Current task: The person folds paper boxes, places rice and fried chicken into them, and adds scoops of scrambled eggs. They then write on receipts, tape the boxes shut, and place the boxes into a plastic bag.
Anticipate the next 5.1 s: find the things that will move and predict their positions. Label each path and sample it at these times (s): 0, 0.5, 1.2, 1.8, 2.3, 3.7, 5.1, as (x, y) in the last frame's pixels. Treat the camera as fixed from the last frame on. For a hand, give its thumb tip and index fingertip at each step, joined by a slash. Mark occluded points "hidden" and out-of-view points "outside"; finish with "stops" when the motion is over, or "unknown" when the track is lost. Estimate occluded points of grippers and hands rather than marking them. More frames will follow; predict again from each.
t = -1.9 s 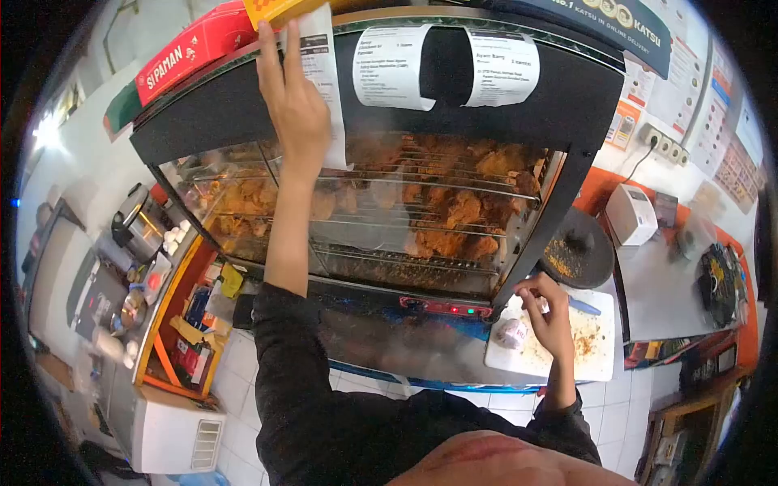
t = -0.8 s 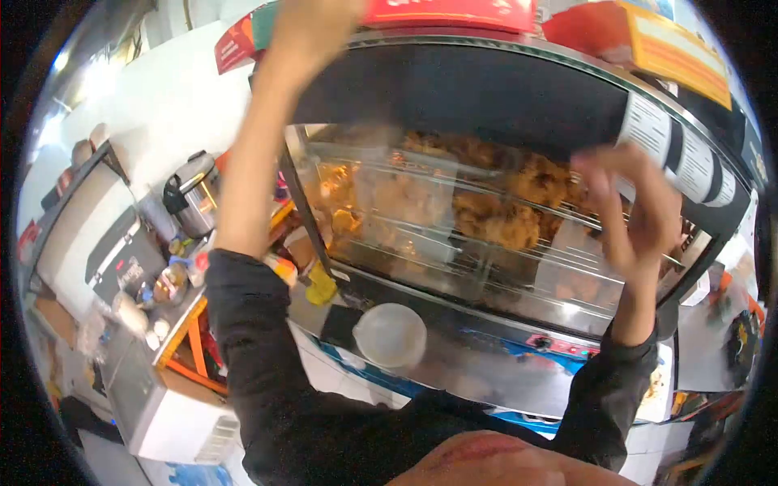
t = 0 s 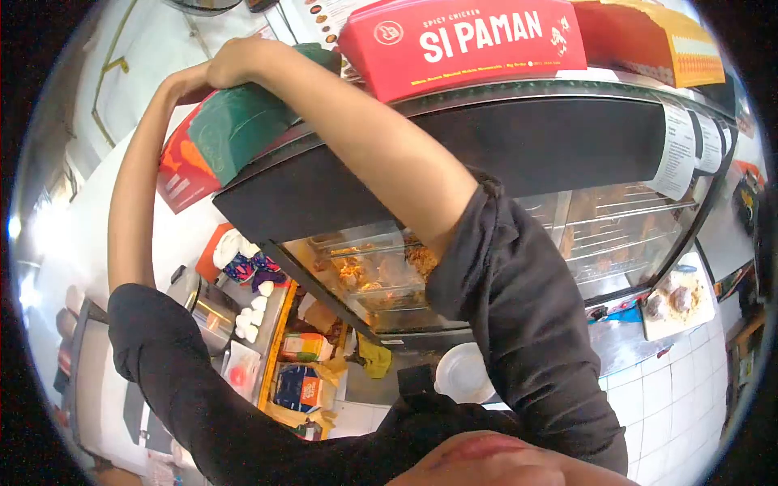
green and red paper box: hidden hidden hidden hidden hidden (151, 47) (727, 323)
left hand: (239, 69)/(243, 70) (247, 46)/(251, 46) (255, 57)/(269, 44) (276, 40)/(287, 26) (277, 33)/(281, 29) (162, 17)/(148, 30) (731, 368)/(738, 357)
right hand: (215, 80)/(229, 67) (217, 76)/(219, 74) (226, 68)/(235, 59) (267, 36)/(307, 16) (254, 56)/(266, 47) unknown

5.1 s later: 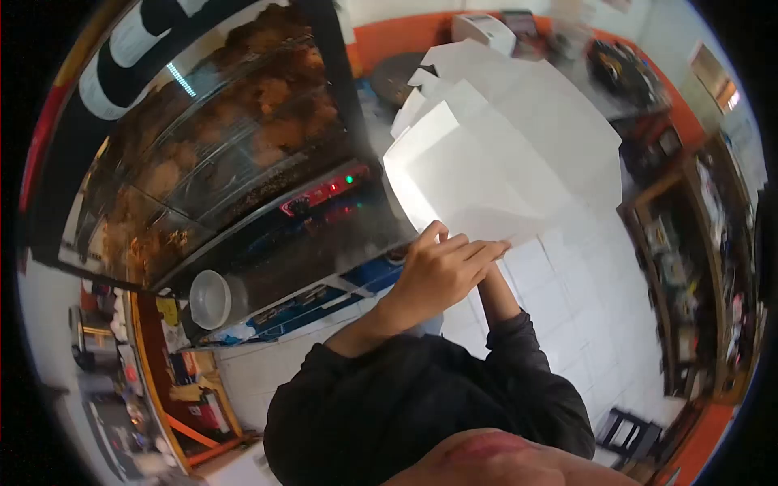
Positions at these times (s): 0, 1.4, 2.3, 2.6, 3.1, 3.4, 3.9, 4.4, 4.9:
green and red paper box: (480, 176) (469, 318) (427, 269) (419, 284) (372, 305) (377, 319) (388, 327) (395, 298) (411, 273)
green and red paper box: (517, 103) (404, 105) stops
left hand: (489, 261)/(503, 239) (477, 350)/(482, 341) (419, 315)/(399, 300) (381, 307)/(331, 315) (397, 288)/(393, 271) (390, 294)/(396, 276) (415, 296)/(410, 284) (440, 303)/(419, 288) (412, 324)/(382, 297)
right hand: (507, 206)/(502, 193) (487, 340)/(483, 336) (487, 251)/(471, 244) (471, 238)/(466, 236) (423, 322)/(404, 305) (438, 321)/(428, 303) (461, 324)/(450, 309) (450, 266)/(453, 233) (463, 224)/(453, 218)

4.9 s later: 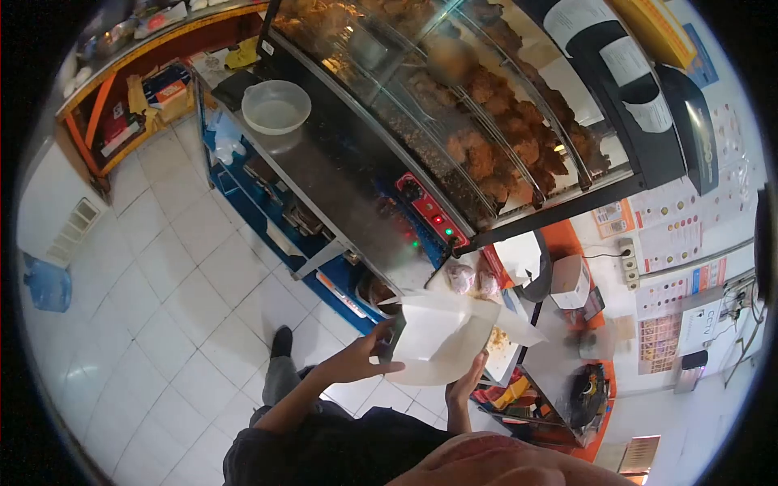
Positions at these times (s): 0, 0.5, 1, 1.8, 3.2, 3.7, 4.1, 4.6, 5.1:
green and red paper box: (442, 340) (442, 356) (388, 402) (486, 398) (555, 323) stops
green and red paper box: (515, 259) (515, 259) (515, 259) (515, 259) (534, 361) (473, 405) (505, 390) (494, 401) (503, 417)
left hand: (404, 367)/(396, 321) (387, 375)/(378, 344) (401, 380)/(404, 348) (530, 380)/(543, 355) (534, 350)/(528, 354) (454, 413)/(447, 412) (476, 417)/(496, 402) (479, 406)/(465, 380) (475, 417)/(475, 393)
right hand: (484, 355)/(479, 344) (406, 315)/(402, 300) (428, 377)/(420, 365) (538, 384)/(540, 370) (557, 355)/(554, 351) (480, 417)/(487, 410) (503, 414)/(508, 406) (503, 436)/(514, 442) (508, 419)/(507, 408)

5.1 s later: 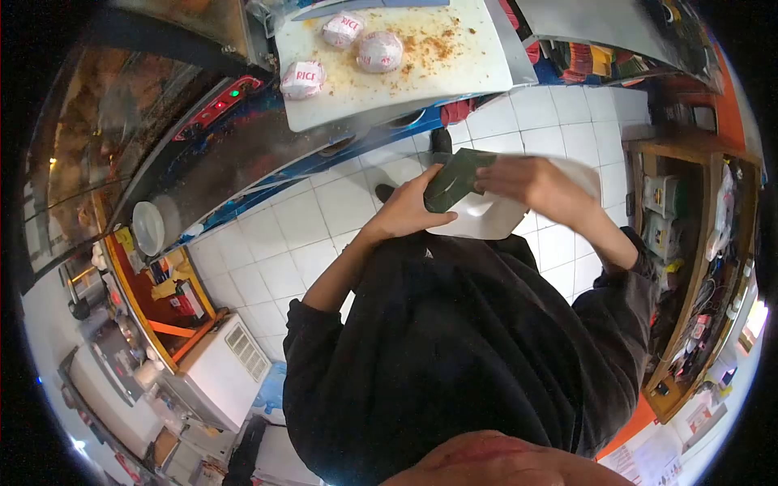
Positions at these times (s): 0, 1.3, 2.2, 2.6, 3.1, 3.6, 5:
green and red paper box: (492, 194) outside outside outside stops
wrapped rice ball: (379, 51) (473, 11) outside outside hidden hidden hidden
wrapped rice ball: (343, 29) (343, 29) outside outside hidden hidden hidden
left hand: (454, 219)/(445, 169) (485, 18)/outside outside outside unknown
right hand: (504, 193)/(480, 181) outside outside (601, 30)/(597, 26) outside unknown

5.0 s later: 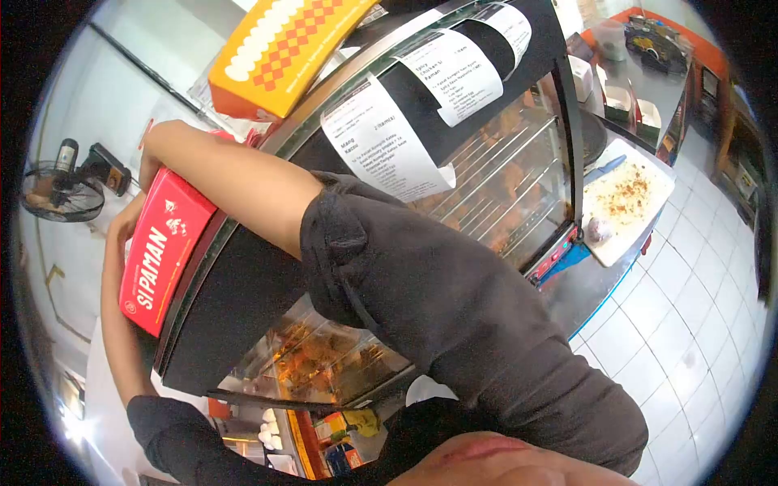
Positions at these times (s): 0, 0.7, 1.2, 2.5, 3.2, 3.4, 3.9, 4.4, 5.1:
red Si Paman paper box: hidden hidden (84, 135) outside (619, 453) (645, 422) (660, 361) (668, 355) (676, 376)
left hand: (151, 208)/(161, 200) (158, 176)/(162, 173) (59, 163)/(54, 158) outside (604, 480)/(604, 473) (637, 449)/(636, 442) (666, 392)/(665, 384) (646, 402)/(626, 387) (655, 412)/(637, 389)
right hand: (150, 204)/(160, 176) (144, 187)/(152, 157) (111, 87)/(126, 95) outside (620, 471)/(619, 466) (650, 444)/(646, 439) (686, 363)/(688, 341) (699, 344)/(686, 326) (663, 392)/(652, 393)

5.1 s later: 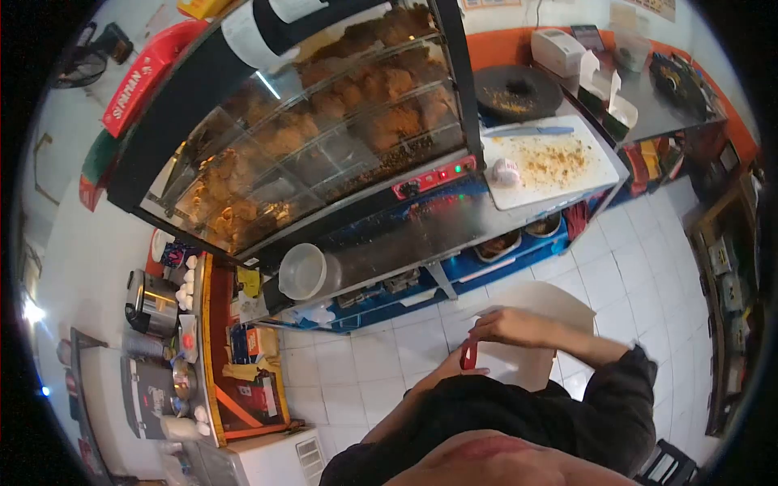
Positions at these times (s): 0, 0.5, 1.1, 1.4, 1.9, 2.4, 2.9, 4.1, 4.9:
red Si Paman paper box: (520, 343) (476, 271) (451, 230) (456, 213) (443, 201) stops
wrapped rice ball: (504, 173) (504, 173) (504, 164) (480, 192) (435, 219) stops
fried chicken piece: hidden hidden hidden hidden hidden (397, 82) (397, 82) (417, 78) (448, 186)
sliding glass door: (365, 115) (365, 115) (365, 115) (365, 115) (365, 115) (370, 102) (294, 120) (300, 131) (351, 114)
left hand: (488, 373)/(480, 339) (452, 288)/(444, 270) (422, 238)/(420, 239) (430, 222)/(431, 224) (392, 215)/(379, 222) (413, 106)/(410, 87) (480, 138)/(470, 116) (323, 130)/(316, 116) (379, 92)/(362, 71)
right hand: (485, 342)/(473, 336) (477, 285)/(460, 275) (520, 170)/(499, 153) (498, 192)/(475, 172) (489, 95)/(482, 100) (463, 101)/(457, 102) (487, 81)/(491, 62) (427, 92)/(437, 86) (489, 163)/(486, 157)

